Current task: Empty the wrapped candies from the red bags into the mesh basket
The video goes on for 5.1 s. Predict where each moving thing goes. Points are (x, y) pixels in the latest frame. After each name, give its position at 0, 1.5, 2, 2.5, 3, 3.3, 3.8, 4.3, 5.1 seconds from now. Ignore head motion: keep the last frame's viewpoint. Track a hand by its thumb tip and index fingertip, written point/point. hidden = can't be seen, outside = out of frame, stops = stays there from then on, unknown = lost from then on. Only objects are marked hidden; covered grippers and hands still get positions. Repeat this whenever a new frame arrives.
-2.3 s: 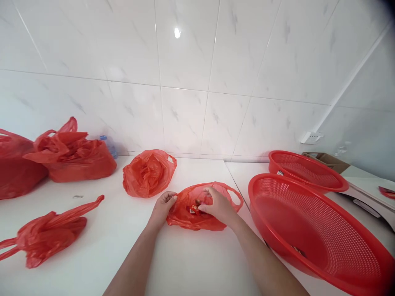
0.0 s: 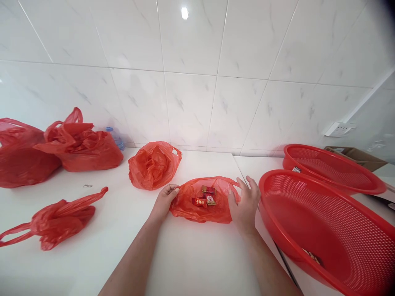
left hand: (179, 189)/(180, 190) (174, 189)/(170, 182) (163, 184)/(161, 178) (169, 192)/(165, 184) (176, 197)/(178, 185) (172, 198)/(179, 181) (161, 186)/(169, 176) (178, 199)/(180, 181) (176, 189)/(177, 187)
right hand: (233, 191)/(236, 179) (236, 187)/(237, 193) (243, 186)/(242, 192) (255, 184)/(240, 181) (248, 186)/(232, 179) (228, 191)/(226, 179) (241, 185)/(233, 177) (239, 186)/(229, 180) (239, 186)/(233, 178)

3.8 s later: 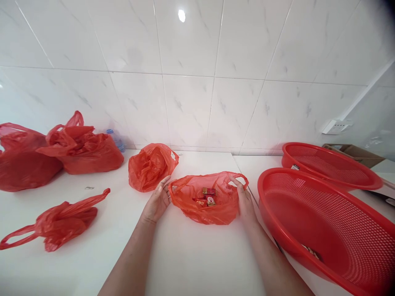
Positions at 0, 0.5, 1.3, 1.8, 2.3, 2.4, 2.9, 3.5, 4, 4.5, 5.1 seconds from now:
red plastic bag with loop handles: (205, 199) (205, 198) (204, 196) (199, 194) (201, 196) (201, 200) (208, 197) (204, 214) (205, 206) (204, 206) (203, 217)
left hand: (162, 186)/(169, 176) (179, 198)/(181, 181) (177, 189)/(177, 187) (163, 185)/(162, 177) (171, 193)/(176, 180) (183, 203)/(186, 189) (174, 190)/(174, 185) (187, 198)/(189, 195) (180, 190)/(184, 187) (179, 190)/(184, 187) (193, 192)/(195, 190)
right hand: (241, 183)/(232, 176) (238, 184)/(228, 179) (239, 184)/(233, 177) (237, 187)/(242, 173) (224, 192)/(224, 179) (222, 194)/(220, 190) (242, 185)/(239, 182) (216, 204)/(217, 208) (232, 187)/(232, 190) (230, 188)/(228, 190) (210, 202)/(211, 216)

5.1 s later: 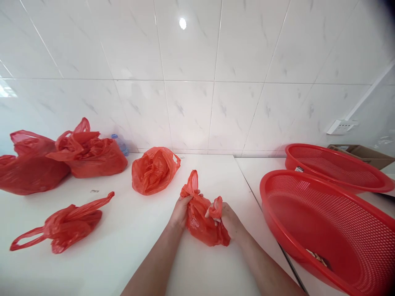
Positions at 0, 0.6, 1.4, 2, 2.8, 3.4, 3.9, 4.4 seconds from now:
red plastic bag with loop handles: (205, 220) (208, 223) (214, 226) (213, 223) (218, 219) (217, 219) (215, 224) (214, 225)
left hand: (194, 195)/(196, 193) (207, 200)/(206, 205) (211, 210)/(211, 196) (203, 200)/(206, 198) (207, 206)/(210, 195) (207, 203)/(210, 210) (205, 204)/(205, 190) (206, 205)/(210, 205)
right hand: (211, 205)/(212, 219) (209, 204)/(212, 189) (210, 203)/(216, 213) (218, 198)/(215, 207) (228, 191)/(214, 193) (225, 193)/(217, 201) (215, 208)/(210, 203) (217, 209)/(210, 195)

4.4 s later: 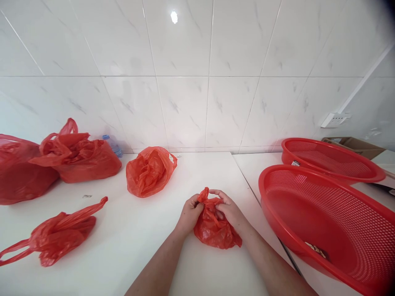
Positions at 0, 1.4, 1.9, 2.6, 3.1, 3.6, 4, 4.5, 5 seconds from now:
red plastic bag with loop handles: (214, 224) (215, 228) (215, 227) (217, 222) (209, 210) (198, 196) (200, 196) (201, 200) (196, 199)
left hand: (205, 205)/(209, 204) (197, 208)/(206, 207) (196, 210)/(206, 205) (205, 209)/(214, 204) (189, 198)/(192, 185) (167, 189)/(170, 188) (172, 190)/(173, 187) (205, 208)/(200, 185) (190, 198)/(189, 199)
right hand: (217, 208)/(209, 194) (211, 217)/(205, 198) (216, 211)/(210, 206) (221, 203)/(212, 197) (236, 187)/(228, 183) (237, 184)/(237, 183) (235, 186)/(232, 185) (210, 209)/(213, 214) (214, 199)/(209, 205)

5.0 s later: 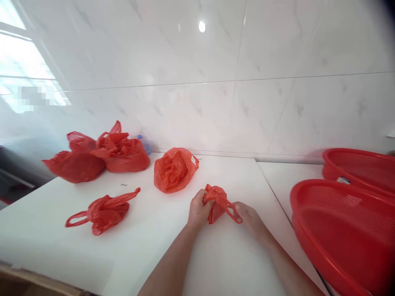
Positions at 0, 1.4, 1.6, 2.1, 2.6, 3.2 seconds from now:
red plastic bag with loop handles: (216, 202) (135, 199) (129, 194) stops
knotted red plastic bag: (108, 213) (102, 212) (97, 207) stops
red bag stuffed with empty bags: (175, 170) (175, 170) (175, 170) (174, 170) (176, 170) (219, 185)
left hand: (211, 200)/(210, 201) (134, 209)/(122, 203) (126, 205)/(115, 198) (179, 192)/(179, 183) (182, 187)/(180, 178) (224, 226)/(235, 217)
right hand: (236, 206)/(230, 211) (236, 205)/(234, 204) (236, 205)/(234, 203) (225, 207)/(224, 210) (224, 207)/(220, 206) (228, 200)/(233, 188)

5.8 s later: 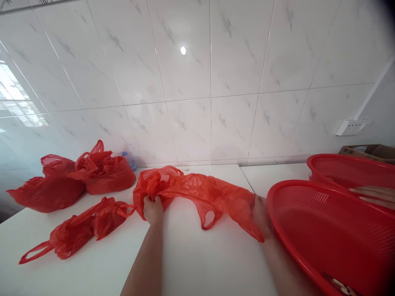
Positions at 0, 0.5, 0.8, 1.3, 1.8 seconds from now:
red bag stuffed with empty bags: (154, 190) (147, 184) (143, 183) stops
empty red plastic bag: (224, 202) (226, 196) (227, 193) (230, 185) (215, 191)
crumpled empty red plastic bag: (199, 194) (197, 189) (190, 182) (176, 179) (181, 180)
left hand: (157, 196)/(153, 196) (165, 192)/(155, 187) (206, 207)/(202, 192) (186, 196)/(180, 189) (203, 204)/(200, 192)

